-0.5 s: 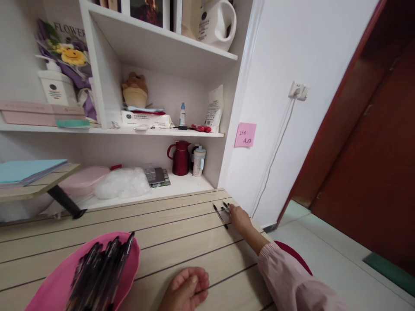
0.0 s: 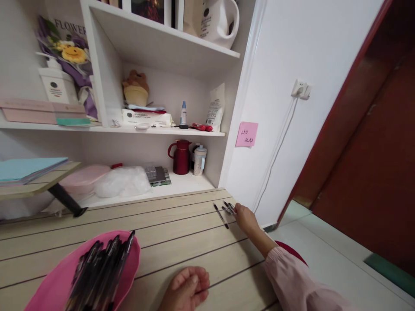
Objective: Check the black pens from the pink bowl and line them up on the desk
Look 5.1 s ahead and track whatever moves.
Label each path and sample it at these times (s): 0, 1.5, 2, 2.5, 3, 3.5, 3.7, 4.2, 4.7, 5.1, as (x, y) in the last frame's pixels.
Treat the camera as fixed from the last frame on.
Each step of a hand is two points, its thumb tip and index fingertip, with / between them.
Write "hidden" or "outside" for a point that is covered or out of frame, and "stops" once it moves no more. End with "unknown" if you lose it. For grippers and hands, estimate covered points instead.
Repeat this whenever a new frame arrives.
black pen: hidden hidden hidden hidden hidden hidden hidden hidden (116, 265) (176, 279)
right hand: (239, 215)/(235, 214) (235, 215)/(234, 216) (228, 222)/(230, 224) (229, 221)/(231, 222) (230, 221)/(232, 222) (230, 222)/(232, 222) (230, 235)/(231, 234) outside outside (193, 261)/(188, 269)

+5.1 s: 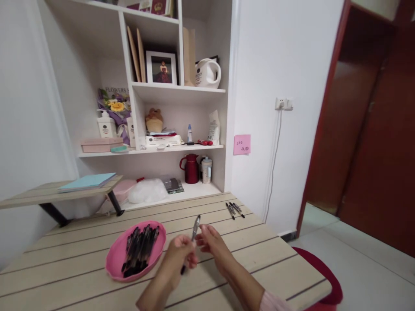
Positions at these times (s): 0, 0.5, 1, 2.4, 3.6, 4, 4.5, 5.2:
black pen: (192, 238) (199, 243) (199, 252) (195, 253) (193, 250) (195, 243) (205, 229) (224, 213)
clear and black pen cap: (197, 222) (200, 229) (208, 225) hidden (203, 239) (206, 241) (222, 239) hidden
left hand: (194, 240)/(192, 246) (201, 241)/(201, 257) (202, 242)/(204, 245) (199, 240)/(200, 249) (197, 239)/(197, 236) (196, 234)/(194, 232) (201, 228)/(199, 225) (200, 244)/(203, 249)
right hand: (202, 228)/(200, 236) (196, 223)/(194, 235) (207, 216)/(206, 222) (199, 224)/(198, 229) (203, 244)/(200, 242) (204, 244)/(203, 240) (216, 242)/(216, 246) (231, 223)/(231, 222)

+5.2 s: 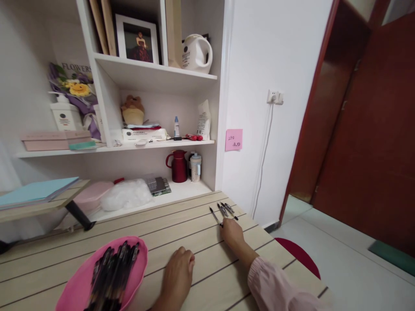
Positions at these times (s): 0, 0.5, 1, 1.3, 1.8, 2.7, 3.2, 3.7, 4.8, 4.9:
left hand: (189, 262)/(194, 267) (191, 259)/(196, 263) (192, 260)/(197, 264) (193, 259)/(197, 264) (192, 260)/(196, 264) (192, 260)/(197, 264) (192, 256)/(197, 256) (197, 259)/(197, 253) (198, 257)/(201, 259) (198, 257)/(201, 259)
right hand: (224, 229)/(223, 227) (225, 216)/(223, 218) (214, 207)/(217, 205) (221, 206)/(222, 206) (228, 218)/(229, 217) (220, 214)/(222, 214) (217, 220)/(221, 220) (196, 250)/(199, 258) (227, 218)/(226, 220) (226, 218)/(226, 219)

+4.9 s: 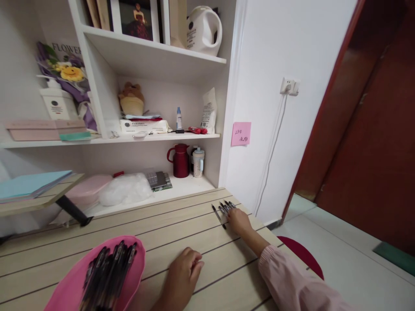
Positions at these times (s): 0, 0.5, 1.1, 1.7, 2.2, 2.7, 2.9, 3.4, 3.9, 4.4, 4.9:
black pen: hidden hidden hidden hidden hidden (165, 258) (184, 269) (184, 283) (177, 302) stops
clear and black pen cap: hidden hidden hidden hidden hidden (171, 244) (187, 250) (202, 239) (192, 249) stops
left hand: (200, 263)/(203, 264) (200, 262)/(203, 264) (199, 262)/(203, 264) (200, 264)/(204, 265) (125, 269)/(118, 284) (167, 266)/(162, 277) (192, 269)/(191, 273) (190, 277)/(191, 266) (187, 274)/(186, 278) (182, 269)/(185, 276) (183, 268)/(182, 280)
right hand: (230, 218)/(229, 219) (229, 218)/(230, 221) (225, 222)/(228, 224) (225, 233)/(227, 232) (199, 301)/(202, 304) (177, 261)/(177, 271) unknown

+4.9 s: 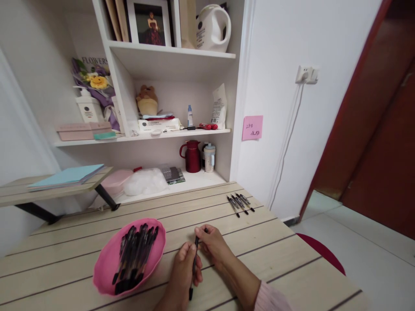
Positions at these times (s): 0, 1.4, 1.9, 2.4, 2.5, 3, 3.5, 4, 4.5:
black pen: (194, 266) (190, 255) (192, 259) (190, 269) (191, 269) (191, 266) (194, 270) (189, 266) (190, 263)
clear and black pen cap: (206, 231) (206, 235) (213, 237) (205, 247) (205, 246) (202, 238) (199, 232) (195, 232) (225, 203)
left hand: (199, 244)/(198, 253) (192, 243)/(187, 241) (192, 243)/(190, 242) (202, 247)/(199, 254) (201, 245)/(199, 254) (202, 248)/(199, 247) (203, 250)/(198, 251) (201, 247)/(198, 245) (201, 246)/(199, 242)
right hand: (195, 229)/(199, 236) (195, 239)/(200, 241) (200, 242)/(203, 244) (202, 261)/(198, 243) (202, 259)/(198, 243) (200, 244)/(192, 238) (190, 236)/(189, 232) (198, 240)/(201, 246) (228, 207)/(229, 205)

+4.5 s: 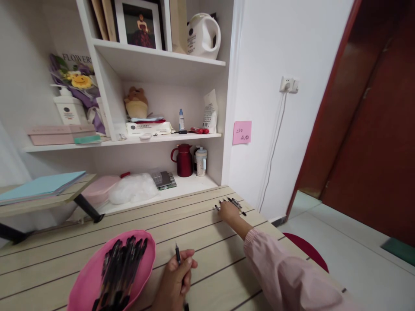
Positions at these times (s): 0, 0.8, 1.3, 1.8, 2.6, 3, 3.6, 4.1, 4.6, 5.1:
black pen: (182, 278) (183, 280) (183, 280) (182, 275) (183, 275) (182, 275) (182, 273) (182, 273) (179, 264) (220, 212)
left hand: (194, 258)/(192, 253) (194, 258)/(193, 254) (193, 259)/(193, 255) (193, 257)/(193, 256) (193, 257)/(193, 255) (193, 257)/(193, 255) (194, 257)/(194, 255) (193, 256)/(194, 255) (177, 246)/(184, 238) (181, 250)/(189, 243)
right hand: (221, 213)/(221, 211) (230, 215)/(224, 215) (226, 217)/(222, 214) (225, 217)/(223, 214) (223, 218)/(226, 219) (221, 217)/(225, 217) (224, 214)/(226, 216) (224, 213)/(226, 213) (192, 280)/(190, 283) (226, 220)/(225, 220)

